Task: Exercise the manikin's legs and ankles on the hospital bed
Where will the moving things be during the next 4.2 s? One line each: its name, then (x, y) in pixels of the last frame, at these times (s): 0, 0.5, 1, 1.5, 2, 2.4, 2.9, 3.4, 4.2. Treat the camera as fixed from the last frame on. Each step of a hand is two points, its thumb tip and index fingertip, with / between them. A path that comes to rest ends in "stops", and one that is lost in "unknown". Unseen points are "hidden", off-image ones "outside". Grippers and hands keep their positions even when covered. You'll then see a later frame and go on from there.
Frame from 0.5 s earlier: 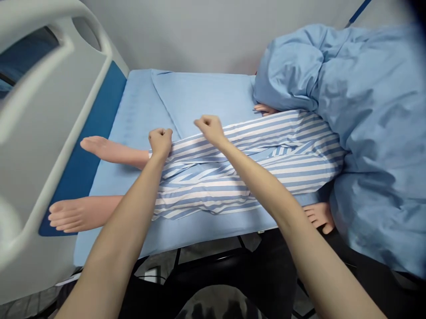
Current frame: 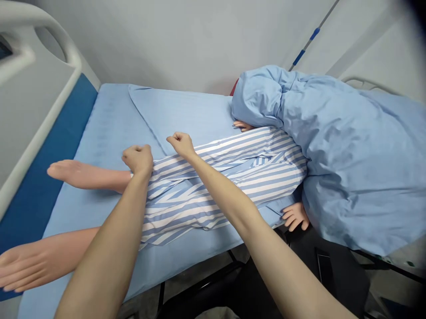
left hand: (146, 144)/(144, 148) (178, 129)/(177, 136) (237, 121)/(233, 128) (245, 128)/(242, 132) (247, 127)/(245, 131) (247, 130)/(245, 134) (219, 135)/(219, 139) (152, 162)/(150, 167) (166, 136)/(163, 145)
right hand: (168, 137)/(175, 142) (202, 127)/(208, 133) (235, 117)/(238, 124) (243, 122)/(247, 125) unknown

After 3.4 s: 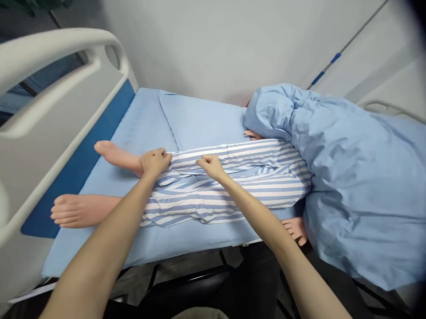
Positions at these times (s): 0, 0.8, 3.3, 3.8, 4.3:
left hand: (168, 155)/(166, 159) (183, 135)/(179, 142) (248, 131)/(248, 135) (259, 139)/(256, 142) (241, 147)/(238, 150)
right hand: (199, 161)/(210, 164) (184, 132)/(181, 146) unknown

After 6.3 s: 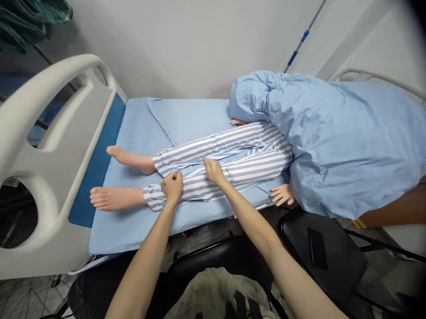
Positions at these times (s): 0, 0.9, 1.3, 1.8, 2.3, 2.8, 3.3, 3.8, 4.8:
left hand: (178, 175)/(175, 183) (215, 166)/(215, 173) (248, 155)/(248, 163) (250, 159)/(248, 164) (268, 156)/(265, 159) (268, 156)/(266, 159) (181, 161)/(176, 168) (167, 178)/(163, 186) (176, 167)/(177, 175)
right hand: (202, 161)/(204, 170) (245, 147)/(248, 158) (253, 145)/(251, 156) (270, 139)/(271, 149) (267, 139)/(271, 148) (279, 140)/(281, 146) (278, 142)/(281, 146) (272, 145)/(276, 148) (187, 165)/(194, 170)

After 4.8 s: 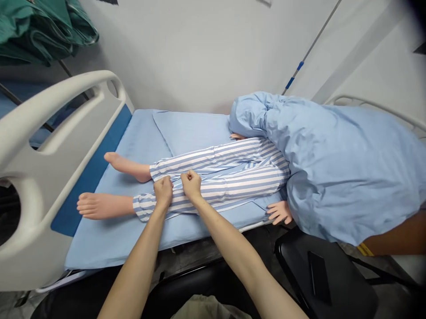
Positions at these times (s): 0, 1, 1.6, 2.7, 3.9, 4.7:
left hand: (171, 175)/(172, 183) (213, 171)/(209, 180) (247, 163)/(242, 172) (264, 166)/(260, 172) (161, 188)/(154, 196) (158, 189)/(158, 195)
right hand: (183, 173)/(189, 178) (219, 172)/(226, 178) (246, 167)/(251, 174) (265, 158)/(271, 164) (265, 162)/(267, 165) (167, 183)/(172, 188)

